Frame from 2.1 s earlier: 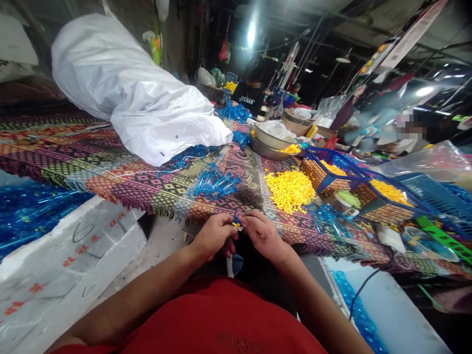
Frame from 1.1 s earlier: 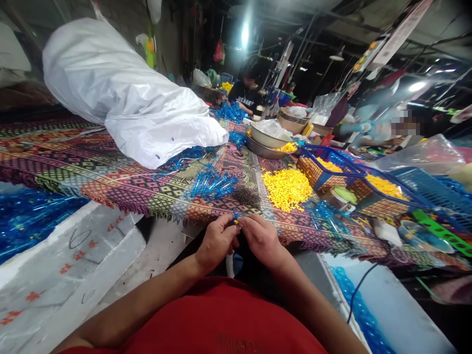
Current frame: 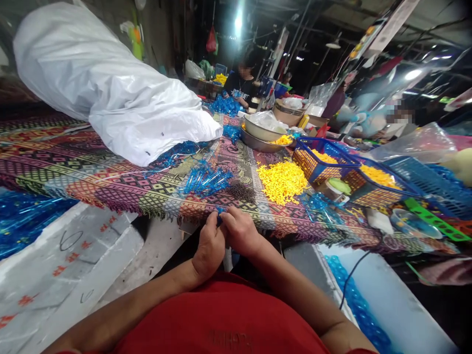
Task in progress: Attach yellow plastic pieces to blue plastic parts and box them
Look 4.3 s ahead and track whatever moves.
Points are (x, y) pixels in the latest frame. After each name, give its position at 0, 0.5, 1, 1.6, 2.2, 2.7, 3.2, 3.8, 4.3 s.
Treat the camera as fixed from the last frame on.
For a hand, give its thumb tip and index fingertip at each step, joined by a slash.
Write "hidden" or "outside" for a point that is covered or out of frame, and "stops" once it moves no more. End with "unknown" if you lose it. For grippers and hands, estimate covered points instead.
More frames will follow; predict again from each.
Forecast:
translucent blue plastic shell: (220, 217) (224, 240) (230, 241) (232, 242) (235, 242) stops
small yellow plastic piece: hidden (231, 220) (235, 223) (237, 224) (243, 223) stops
translucent blue plastic cover half: hidden (307, 198) (291, 204) (268, 214) (248, 236) (245, 235) (244, 238) (242, 241) (244, 243)
left hand: (229, 223)/(226, 219) (231, 219)/(231, 225) (237, 224)/(236, 227) (239, 228)/(238, 226) (244, 230)/(246, 220) (247, 232)/(248, 224) (245, 234)/(250, 235) (244, 235)/(248, 239) (243, 231)/(249, 226)
right hand: (222, 222)/(220, 224) (306, 201)/(309, 198) (303, 213)/(297, 202) (274, 217)/(270, 213) (253, 228)/(252, 218) (247, 230)/(246, 226) (249, 230)/(247, 231) (250, 231)/(248, 232) (253, 226)/(249, 225)

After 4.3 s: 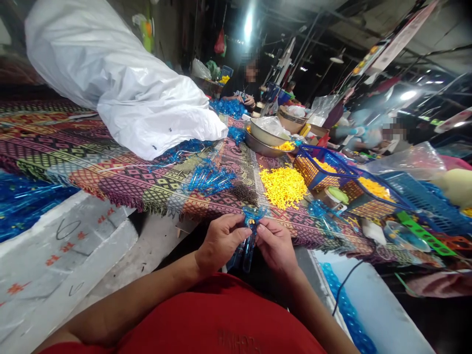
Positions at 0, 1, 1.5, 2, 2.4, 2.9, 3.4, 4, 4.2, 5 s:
translucent blue plastic shell: (243, 243) (247, 244) (248, 243) (249, 244) (249, 243) (242, 240) (244, 230) (241, 221) (241, 221) (238, 210)
small yellow plastic piece: (251, 222) (254, 224) (256, 223) (256, 223) (257, 225) (252, 216) (256, 211) hidden hidden hidden
translucent blue plastic cover half: (249, 243) (249, 244) (251, 244) (250, 244) (250, 243) (243, 240) (245, 230) (242, 221) (242, 221) (239, 210)
left hand: (249, 231)/(255, 226) (252, 232)/(256, 239) (252, 232)/(257, 230) (252, 232)/(254, 237) (255, 235)/(255, 241) (248, 227)/(255, 221) (244, 224)/(250, 223) (241, 233)/(242, 236) (242, 225)/(242, 219) (250, 215)/(244, 213)
right hand: (259, 227)/(255, 226) (260, 229)/(258, 228) (264, 229)/(259, 226) (260, 231)/(259, 229) (259, 231)/(259, 232) (254, 224)/(254, 230) (253, 219)/(255, 222) (241, 220)/(241, 221) (236, 228)/(235, 227) (230, 239)/(228, 253)

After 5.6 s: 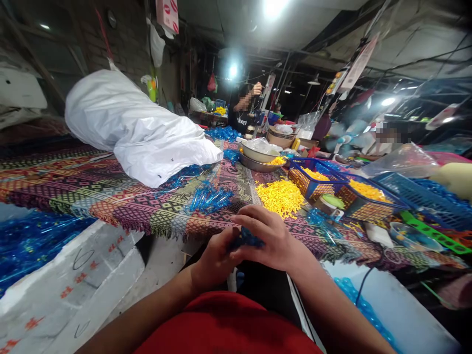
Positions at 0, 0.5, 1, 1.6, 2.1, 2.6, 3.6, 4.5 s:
translucent blue plastic shell: (246, 237) (230, 243) (234, 241) (231, 238) (228, 228) (235, 242) hidden hidden
translucent blue plastic cover half: (247, 237) (232, 243) (235, 240) (231, 238) (229, 228) (235, 242) hidden hidden
left hand: (246, 251)/(248, 242) (235, 249)/(237, 250) (233, 249)/(232, 245) (229, 248)/(234, 240) (224, 231)/(220, 218) (243, 246)/(245, 236) unknown
right hand: (235, 255)/(232, 225) (242, 248)/(235, 219) (242, 245)/(235, 230) (243, 240)/(239, 228) (250, 234)/(250, 222) (242, 244)/(237, 234) (250, 236)/(248, 230) (283, 217)/(282, 219)

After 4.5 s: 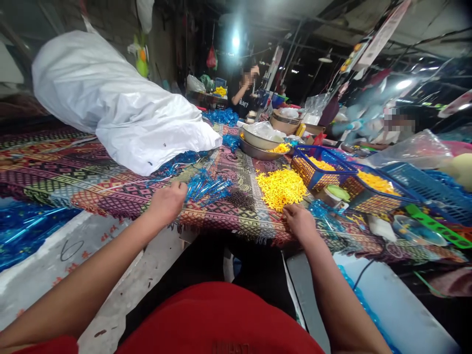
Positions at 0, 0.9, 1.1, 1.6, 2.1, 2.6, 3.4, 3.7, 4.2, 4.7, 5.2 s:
translucent blue plastic shell: (190, 191) (222, 235) (221, 242) (223, 243) (180, 209) (251, 201) hidden hidden hidden hidden hidden
small yellow plastic piece: hidden hidden hidden (237, 228) (258, 213) (275, 209) (266, 207) (265, 210) (264, 210) (234, 215) (227, 225)
translucent blue plastic shell: hidden hidden hidden hidden hidden hidden hidden hidden (194, 181) (209, 221) (221, 243)
left hand: (179, 194)/(184, 192) (230, 237)/(228, 223) (231, 241)/(228, 231) (231, 241)/(231, 234) (193, 201)/(189, 195) (255, 204)/(253, 194) (274, 174)/(271, 171) (197, 170)/(197, 171) (188, 187)/(191, 185) (218, 218)/(217, 214) (229, 238)/(232, 233)
right hand: (284, 209)/(282, 211) (267, 216)/(264, 217) (267, 216)/(264, 219) (241, 229)/(236, 230) (258, 212)/(258, 212) (280, 208)/(280, 207) (267, 207)/(268, 209) (266, 208)/(266, 208) (264, 209)/(264, 210) (237, 215)/(236, 216) (233, 228)/(224, 228)

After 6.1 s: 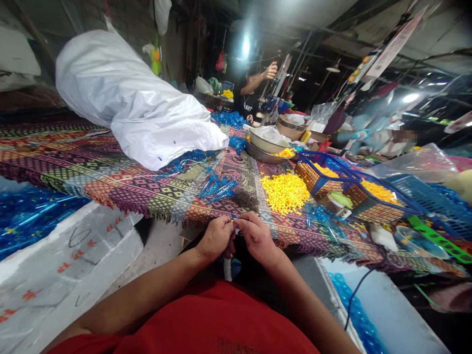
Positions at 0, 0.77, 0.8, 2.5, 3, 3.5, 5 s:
small yellow plastic piece: (234, 222) (234, 220) (234, 220) (164, 257) (162, 263) (204, 229) (219, 204)
translucent blue plastic shell: (229, 242) (226, 236) (226, 237) (158, 275) (155, 281) (198, 242) (213, 217)
left hand: (238, 223)/(237, 232) (234, 221)/(233, 231) (234, 221)/(233, 231) (163, 257)/(163, 271) (162, 263)/(162, 274) (204, 229)/(201, 240) (220, 205)/(219, 213)
right hand: (244, 227)/(233, 221) (277, 209)/(276, 212) (277, 209)/(275, 212) unknown

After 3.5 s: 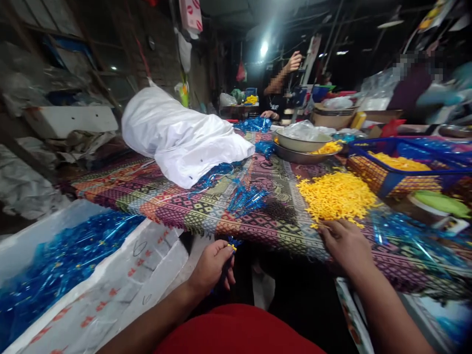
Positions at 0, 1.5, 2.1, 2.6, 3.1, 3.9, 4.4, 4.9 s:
small yellow plastic piece: (233, 247) (247, 219) (249, 225) (252, 228) (255, 233) (259, 240) (257, 238) (256, 233)
translucent blue plastic shell: (227, 262) (242, 233) (246, 237) (250, 233) (254, 238) (257, 242) (256, 243) (257, 237)
left hand: (232, 247)/(231, 259) (248, 220)/(247, 230) (250, 226)/(250, 234) (254, 228)/(253, 238) (255, 233)/(256, 243) (260, 240)/(258, 250) (259, 245)/(260, 250) (260, 238)/(261, 244)

